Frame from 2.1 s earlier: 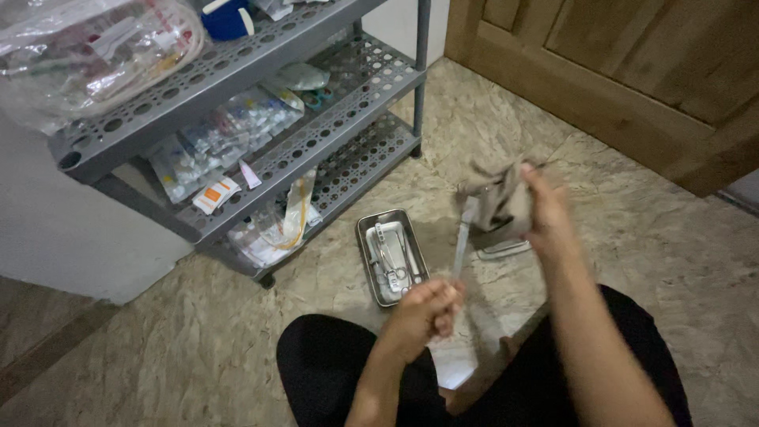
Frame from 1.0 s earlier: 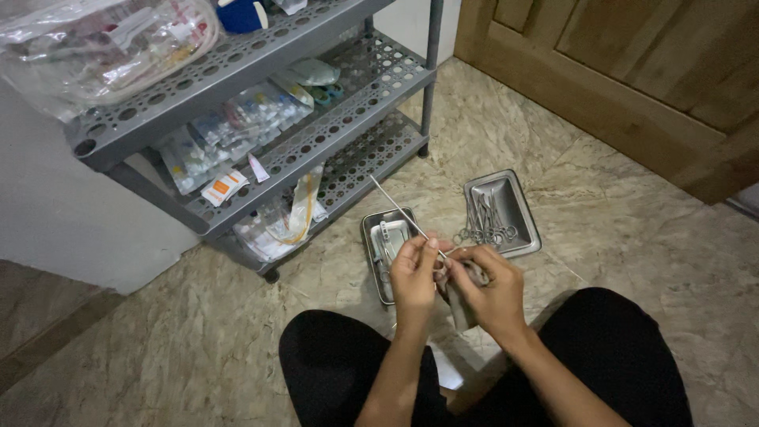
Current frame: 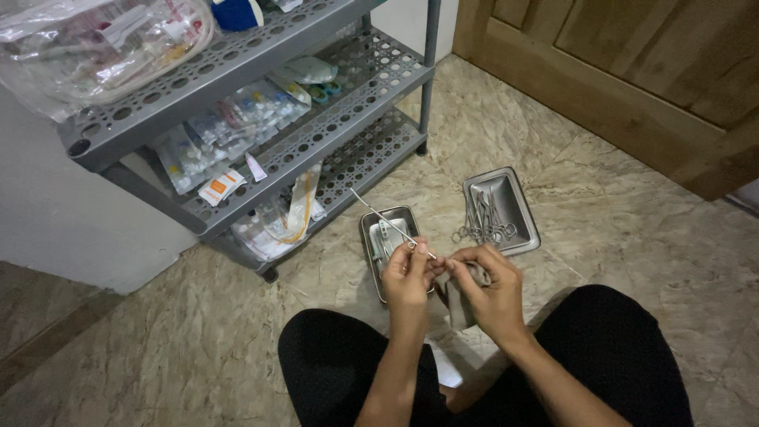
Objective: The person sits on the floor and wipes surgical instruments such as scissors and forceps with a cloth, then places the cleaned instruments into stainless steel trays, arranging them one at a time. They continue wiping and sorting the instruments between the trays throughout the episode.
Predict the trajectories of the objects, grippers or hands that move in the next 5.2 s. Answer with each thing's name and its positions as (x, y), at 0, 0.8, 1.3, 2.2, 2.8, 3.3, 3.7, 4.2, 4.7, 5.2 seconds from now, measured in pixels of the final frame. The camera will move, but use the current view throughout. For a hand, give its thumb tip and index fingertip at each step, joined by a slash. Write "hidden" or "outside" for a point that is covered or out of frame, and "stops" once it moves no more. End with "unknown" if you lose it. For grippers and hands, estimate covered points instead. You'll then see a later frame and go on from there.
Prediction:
grey-beige cloth: (461, 297) (471, 266) (481, 315) (497, 305) (493, 293) (465, 286) (476, 287) (439, 224) (463, 266) (467, 267)
long steel ring-handled forceps: (400, 231) (454, 248) (457, 252) (467, 230) hidden hidden hidden hidden hidden hidden
steel ring-handled clamp: hidden hidden hidden hidden hidden hidden (391, 272) (428, 259) (402, 228) (410, 221)
left hand: (420, 246)/(425, 241) (445, 282)/(451, 278) (466, 258)/(465, 256) (489, 247)/(478, 245) (420, 245)/(422, 238) (385, 260)/(376, 256) (391, 254)/(389, 254) (421, 256)/(426, 242) (404, 230)/(407, 222) (406, 224)/(410, 213)
right hand: (454, 263)/(455, 259) (465, 232)/(466, 220) (466, 282)/(469, 265) (489, 271)/(490, 267) (491, 255)/(486, 254) (453, 249)/(450, 249) (460, 247)/(456, 244) (440, 193)/(444, 183) (456, 237)/(450, 222) (461, 235)/(463, 213)

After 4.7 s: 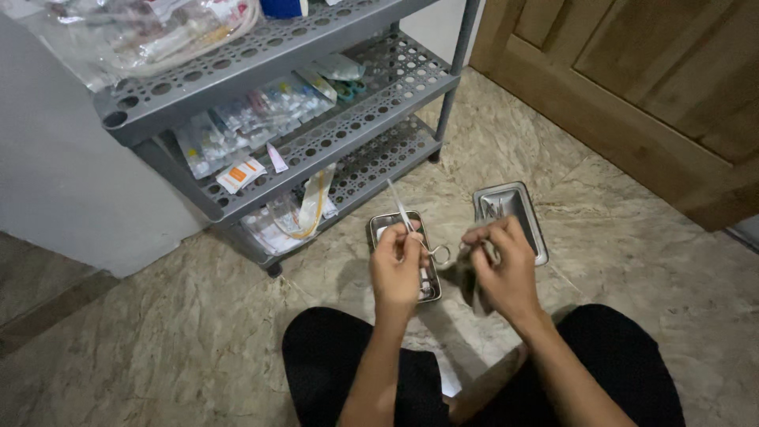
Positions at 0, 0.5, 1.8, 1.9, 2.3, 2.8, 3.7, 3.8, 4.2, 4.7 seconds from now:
grey-beige cloth: (476, 275) (480, 276) (468, 218) (501, 191) (459, 256) (462, 266) (482, 263) (490, 264) (459, 278) (468, 290)
steel ring-handled clamp: (414, 232) (423, 227) (442, 234) (429, 251) (408, 228) (408, 226) (415, 222) (403, 226) (406, 229) (420, 226)
left hand: (416, 235)/(420, 227) (419, 229)/(424, 219) (441, 262)/(444, 245) (423, 264)/(425, 251) (409, 233)/(413, 227) (416, 228)/(413, 225) (426, 229)/(421, 230) (415, 223)/(412, 229) (417, 228)/(417, 233) (427, 224)/(428, 230)
right hand: (471, 246)/(466, 231) (477, 244)/(480, 223) (481, 181)/(482, 168) (512, 169)/(512, 154) (459, 252)/(455, 227) (443, 257)/(455, 236) (482, 247)/(485, 232) (485, 251)/(493, 239) (450, 273)/(450, 249) (448, 270)/(459, 237)

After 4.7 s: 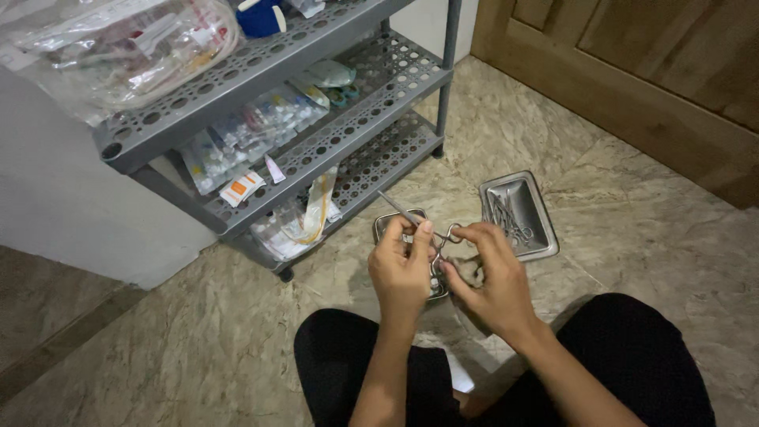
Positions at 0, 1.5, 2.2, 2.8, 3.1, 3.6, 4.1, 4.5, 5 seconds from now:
grey-beige cloth: (470, 287) (479, 298) (506, 301) (522, 302) (523, 288) (527, 288) (537, 295) (530, 299) (503, 304)
steel ring-handled clamp: (419, 225) (430, 223) (457, 228) (487, 230) (487, 229) (487, 230) (489, 229) hidden hidden
left hand: (425, 223)/(427, 229) (426, 222)/(429, 228) (454, 222)/(461, 218) (505, 235)/(496, 231) (502, 233)/(501, 230) (503, 238)/(498, 226) (506, 239)/(499, 228) (489, 234)/(481, 226) (398, 274)/(394, 273)
right hand: (449, 267)/(458, 234) (454, 250)/(453, 218) (495, 283)/(506, 262) (521, 264)/(524, 262) (525, 248)/(528, 249) (522, 249)/(531, 250) (530, 261)/(541, 260) (523, 257)/(532, 255) (486, 262)/(495, 259)

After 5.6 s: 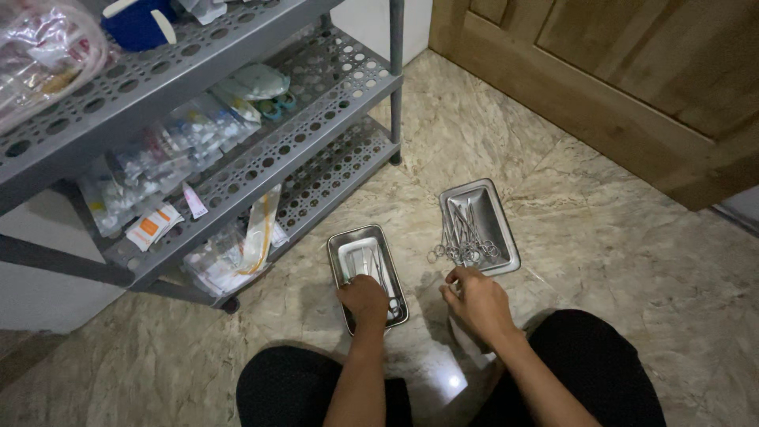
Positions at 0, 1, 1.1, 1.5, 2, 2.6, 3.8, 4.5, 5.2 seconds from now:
grey-beige cloth: (470, 334) (413, 230) (414, 237) (405, 258) (406, 282) (427, 309) (437, 244) (443, 335) (486, 295)
flat slotted steel retractor: (364, 285) (395, 271) (398, 259) (355, 237) (355, 232) (354, 220) (417, 272) (414, 279) (459, 238)
left hand: (372, 286)/(364, 285) (392, 260)/(409, 274) (404, 270)/(417, 285) (365, 248)/(378, 225) (359, 232)/(374, 220) (352, 212)/(372, 204) (407, 290)/(410, 276) (414, 249)/(405, 245) (444, 277)/(444, 258)
right hand: (444, 290)/(453, 283) (412, 206)/(427, 190) (402, 207)/(424, 189) (396, 236)/(388, 220) (397, 290)/(392, 260) (417, 279)/(417, 257) (433, 221)/(432, 211) (431, 312)/(426, 307) (471, 260)/(480, 256)

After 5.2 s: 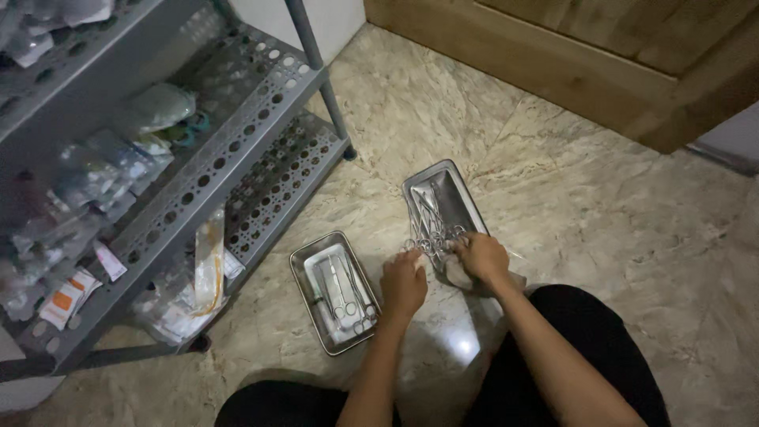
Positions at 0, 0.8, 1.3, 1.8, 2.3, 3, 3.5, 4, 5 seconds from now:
grey-beige cloth: (470, 275) (489, 285) (415, 294) (410, 296) (353, 274) (328, 304) (362, 307) (372, 286) (385, 281)
steel tweezers: (321, 297) (321, 297) (321, 297) (329, 290) (323, 304) (281, 293) (286, 304) (312, 325) (340, 305)
left hand: (423, 267)/(420, 247) (450, 246)/(446, 215) (344, 278)/(335, 276) (357, 266)/(345, 260) (365, 285)/(350, 262) (307, 276)/(312, 266) (306, 278)/(319, 276) (327, 303)/(324, 282) (362, 322)/(358, 331)
right hand: (449, 243)/(459, 236) (471, 252)/(483, 258) (395, 262)/(404, 266) (389, 269)/(396, 273) (340, 275)/(343, 244) (339, 317)/(311, 284) (362, 313)/(354, 278) (374, 291)/(365, 254) (378, 260)/(372, 261)

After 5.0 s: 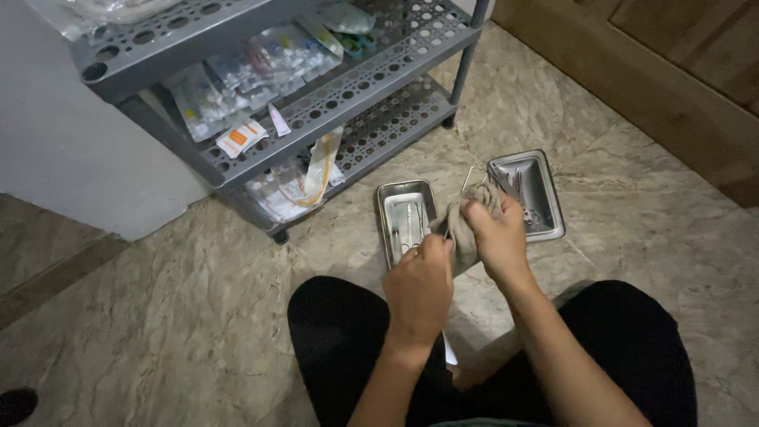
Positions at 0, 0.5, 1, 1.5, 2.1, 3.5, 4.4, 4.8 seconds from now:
grey-beige cloth: (467, 225) (450, 233) (443, 240) (442, 283) (512, 295) (528, 280) (459, 220) (478, 194)
steel tweezers: (459, 208) (427, 218) (420, 241) (416, 257) (507, 248) (516, 202) hidden hidden
small steel scissors: (410, 230) (410, 230) (410, 230) (410, 230) (410, 230) (407, 230) (448, 238) (445, 244)
left hand: (451, 244)/(441, 253) (428, 250)/(431, 251) (413, 236)/(420, 235) (405, 237)/(412, 239) (506, 247)/(499, 237) (394, 236)/(387, 236) (453, 262)/(449, 259) (439, 252)/(435, 269)
right hand: (468, 206)/(461, 206) (446, 225)/(453, 202) (443, 243)/(441, 223) (428, 270)/(433, 268) (509, 263)/(518, 254) (518, 253)/(532, 256) (444, 219)/(459, 206) (494, 181)/(490, 165)

